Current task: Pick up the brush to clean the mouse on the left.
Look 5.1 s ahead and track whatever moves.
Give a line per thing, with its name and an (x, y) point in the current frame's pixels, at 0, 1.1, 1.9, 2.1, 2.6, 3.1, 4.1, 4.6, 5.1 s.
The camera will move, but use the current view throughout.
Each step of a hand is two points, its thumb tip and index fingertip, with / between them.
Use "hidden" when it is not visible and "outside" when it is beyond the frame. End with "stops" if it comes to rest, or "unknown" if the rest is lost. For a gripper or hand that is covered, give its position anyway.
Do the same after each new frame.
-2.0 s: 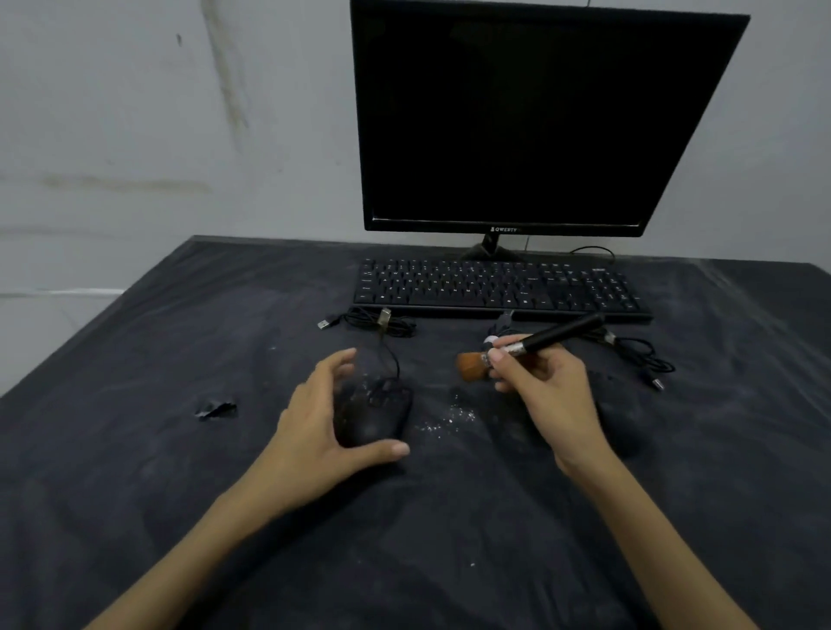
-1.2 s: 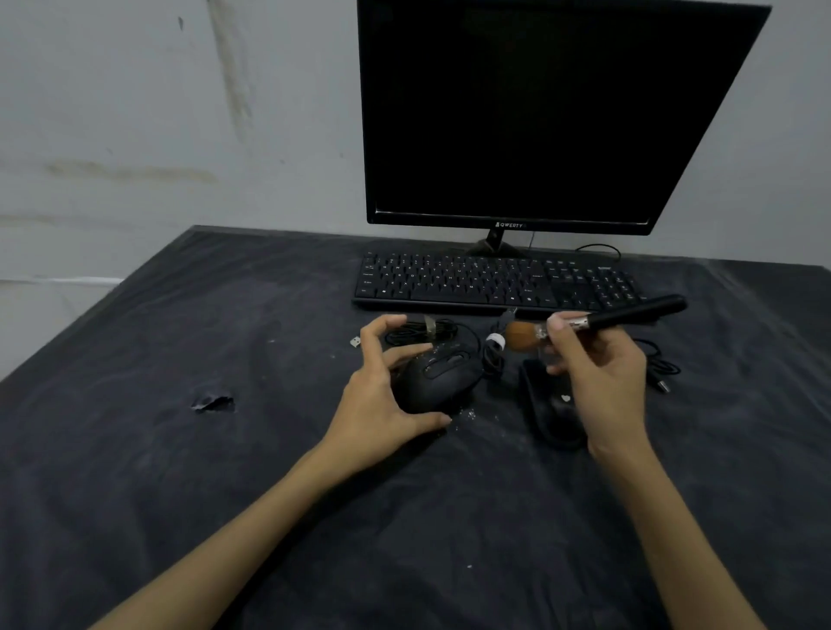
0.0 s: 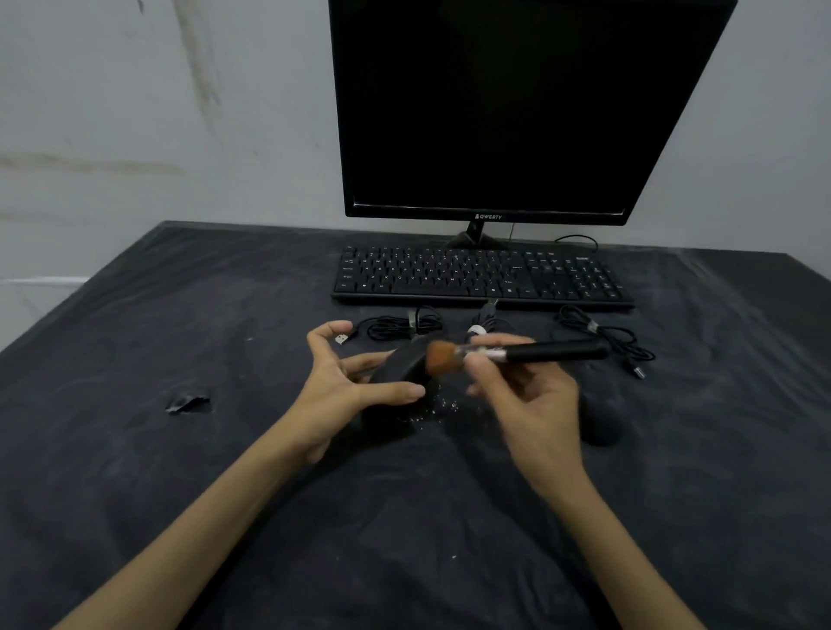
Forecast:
black-handled brush with orange bristles: (517, 353) (546, 339) (471, 362) (515, 334) (473, 370) (479, 385) (528, 320) (491, 370) (511, 353)
black wired mouse: (400, 378) (410, 396) (401, 404) (403, 404) (401, 404) (401, 405) (414, 406) (413, 404) (419, 407)
left hand: (415, 401)/(362, 326) (417, 438)/(392, 338) (407, 443)/(368, 338) (408, 441)/(369, 337) (404, 436)/(360, 335) (403, 435)/(361, 334) (411, 435)/(375, 339) (413, 437)/(372, 338) (428, 439)/(378, 335)
right hand: (470, 359)/(471, 347) (507, 342)/(506, 335) (440, 375)/(439, 368) (478, 341)/(480, 332) (438, 378)/(436, 365) (438, 397)/(435, 387) (485, 323)/(484, 327) (451, 380)/(450, 375) (469, 359)/(467, 356)

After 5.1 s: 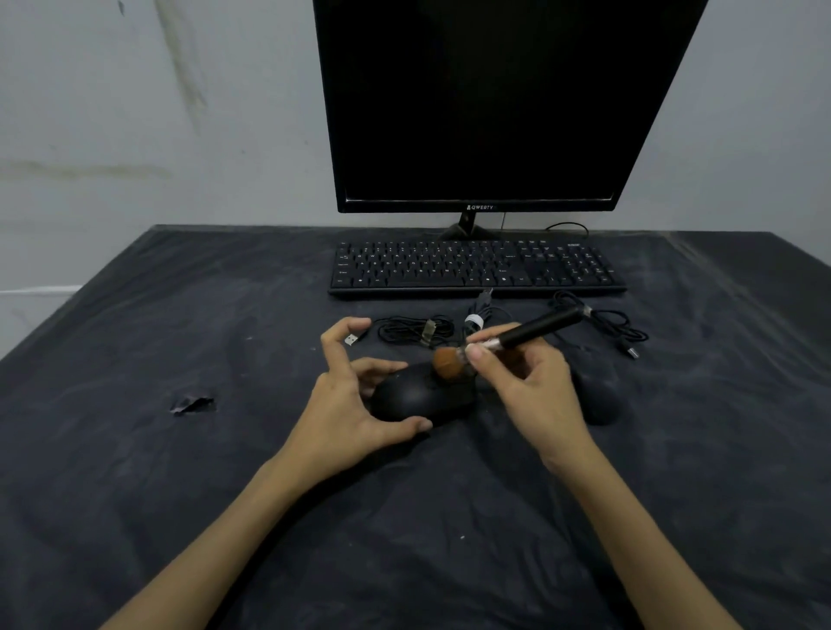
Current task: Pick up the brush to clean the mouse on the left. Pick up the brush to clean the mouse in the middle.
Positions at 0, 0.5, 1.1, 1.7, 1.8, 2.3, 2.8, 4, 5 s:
black-handled brush with orange bristles: (509, 338) (513, 320) (365, 323) (333, 305) (364, 307) (395, 302) (375, 312) (380, 298) (359, 334)
left hand: (432, 426)/(378, 327) (421, 364)/(411, 323) (365, 309)/(382, 298) (352, 313)/(361, 301) (382, 317)/(387, 304) (412, 326)/(418, 313) (385, 325)/(390, 319) (404, 317)/(408, 301) (367, 349)/(375, 344)
right hand: (468, 346)/(466, 343) (473, 331)/(475, 336) (375, 365)/(386, 379) (449, 403)/(446, 341) (442, 420)/(433, 341) (444, 423)/(433, 356) (444, 422)/(439, 318) (461, 430)/(438, 359) (457, 424)/(433, 354)

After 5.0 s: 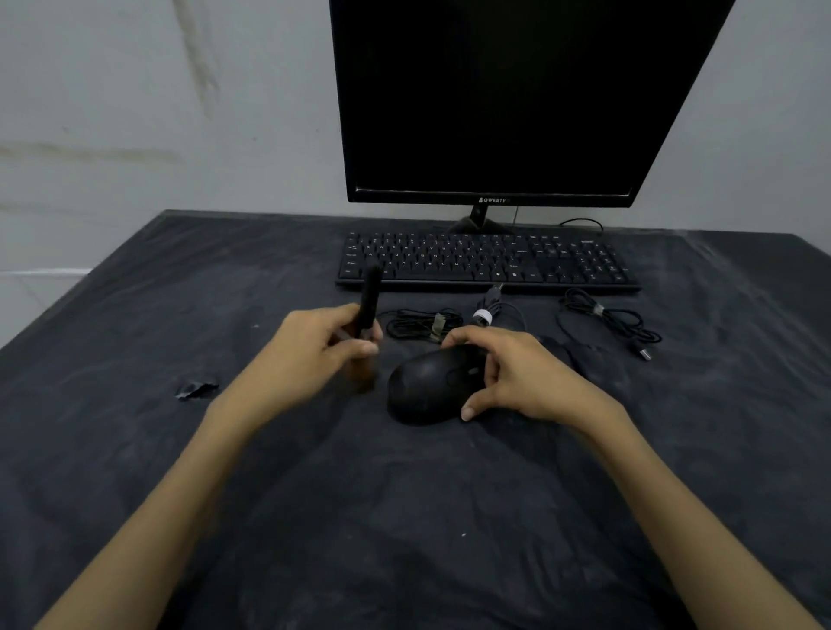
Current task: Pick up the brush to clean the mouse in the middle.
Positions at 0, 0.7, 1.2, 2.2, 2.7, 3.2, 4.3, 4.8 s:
black-handled brush with orange bristles: (366, 325) (368, 305) (354, 293) (534, 334) (525, 321) (502, 356) (485, 319) (513, 321)
black wired mouse: (439, 384) (440, 381) (437, 382) (436, 379) (431, 367) (435, 365) stops
left hand: (374, 340)/(382, 336) (392, 331)/(402, 321) (359, 312)/(379, 295) (428, 432)/(402, 321) (433, 402)/(385, 305) (433, 398)/(382, 300) (434, 406)/(383, 307) (440, 407)/(391, 304)
right hand: (462, 419)/(440, 348) (460, 413)/(440, 343) (458, 408)/(433, 339) (484, 341)/(482, 325) (473, 327)/(471, 323) (455, 359)/(454, 354) (438, 336)/(435, 338) (459, 329)/(457, 325)

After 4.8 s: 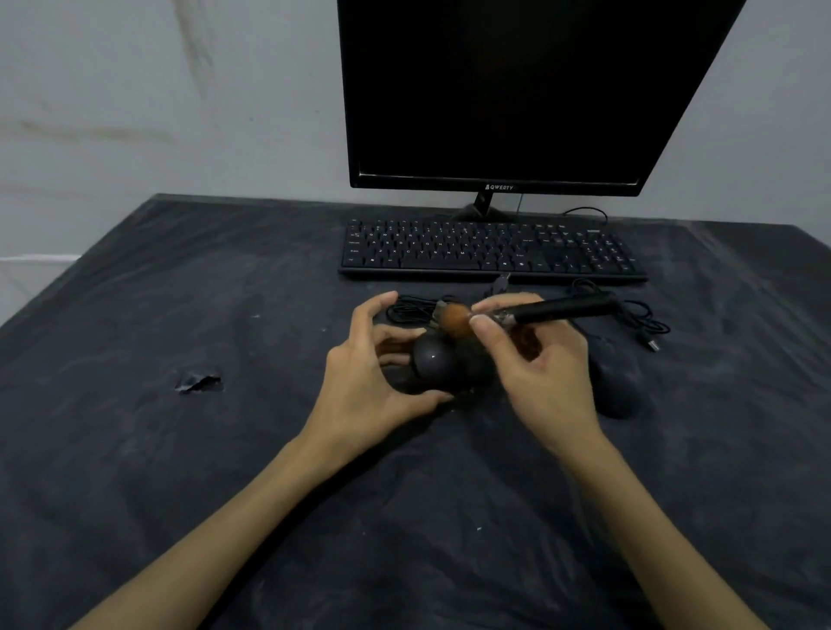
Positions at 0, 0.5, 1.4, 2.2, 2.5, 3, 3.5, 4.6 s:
black-handled brush with orange bristles: (530, 312) (527, 315) (529, 329) (513, 324) (496, 338) (507, 324) (532, 311) (593, 315)
left hand: (452, 400)/(401, 294) (446, 397)/(399, 294) (443, 402)/(392, 293) (449, 392)/(377, 284) (447, 382)/(371, 283) (446, 388)/(372, 290) (436, 380)/(369, 296) (445, 383)/(400, 305)
right hand: (473, 320)/(472, 316) (475, 317)/(474, 313) (482, 329)/(481, 327) (463, 328)/(468, 327) (438, 345)/(447, 346) (460, 326)/(467, 325) (488, 314)/(493, 312) (528, 316)/(533, 314)

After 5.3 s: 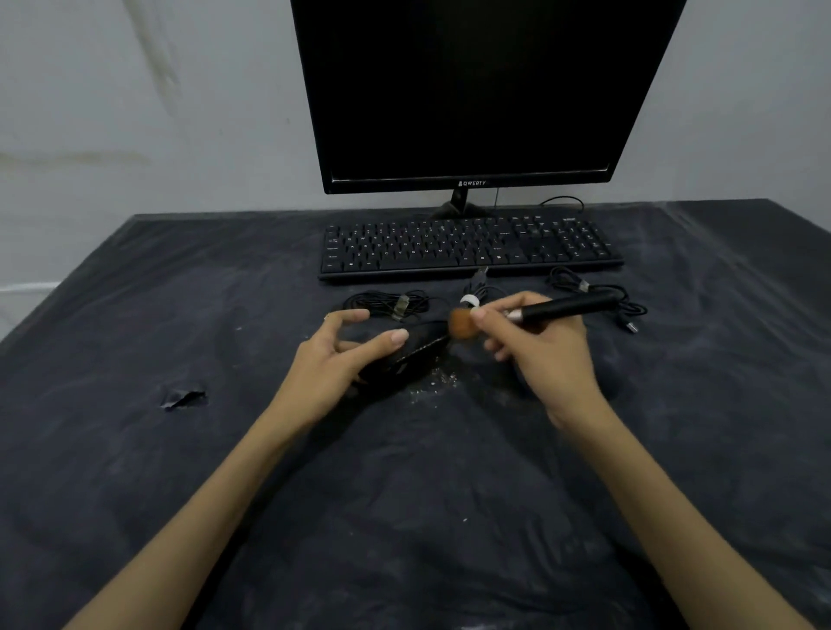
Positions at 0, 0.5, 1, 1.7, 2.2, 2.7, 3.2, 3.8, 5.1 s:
black-handled brush with orange bristles: (535, 312) (532, 328) (506, 342) (513, 339) (563, 304) (497, 304) (460, 298) (474, 276) (514, 302)
left hand: (402, 335)/(377, 310) (402, 332)/(378, 310) (397, 330)/(376, 312) (399, 332)/(381, 311) (410, 384)/(370, 294) (397, 401)/(368, 296) (393, 403)/(369, 299) (393, 402)/(370, 298) (401, 378)/(346, 290)
right hand: (476, 310)/(481, 317) (477, 319)/(481, 326) (454, 332)/(457, 329) (465, 331)/(468, 323) (510, 291)/(518, 293) (451, 311)/(459, 303) (421, 308)/(426, 306) (431, 290)/(435, 288) (472, 304)/(473, 308)

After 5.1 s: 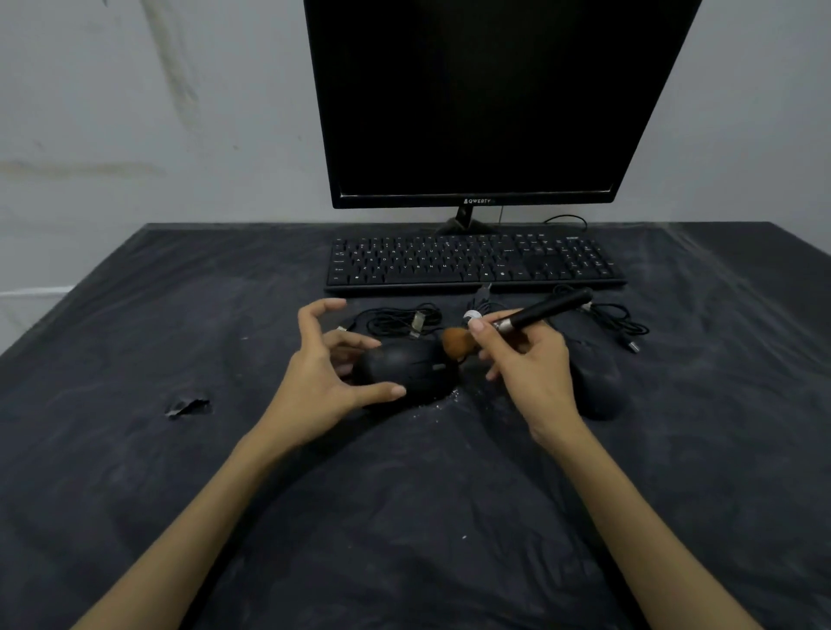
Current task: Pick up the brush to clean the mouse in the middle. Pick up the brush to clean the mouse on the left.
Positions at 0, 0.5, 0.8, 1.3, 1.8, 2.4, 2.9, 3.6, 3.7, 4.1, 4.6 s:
black-handled brush with orange bristles: (517, 320) (458, 334) (512, 310) (520, 323) (494, 338) (492, 308) (395, 318) (250, 299) (241, 301) (301, 321) (286, 290)
black wired mouse: (406, 369) (403, 376) (405, 371) (403, 365) (402, 364) (396, 362) (390, 369) (389, 368) (389, 368) (415, 336) (414, 323)
left hand: (404, 391)/(352, 303) (405, 400)/(354, 296) (405, 401)/(350, 296) (406, 396)/(341, 291) (412, 392)/(338, 290) (407, 375)/(325, 300) (385, 365)/(382, 322) (287, 309)/(276, 295) (273, 303)/(264, 294) (319, 332)/(328, 322) (310, 299)/(316, 279)
right hand: (475, 320)/(476, 324) (417, 343)/(418, 350) (475, 313)/(477, 316) (481, 321)/(484, 315) (456, 340)/(458, 328) (460, 307)/(461, 328) (365, 318)/(376, 342) (381, 400)/(377, 325) (382, 402)/(374, 326) (398, 381)/(405, 307) (413, 356)/(407, 300)

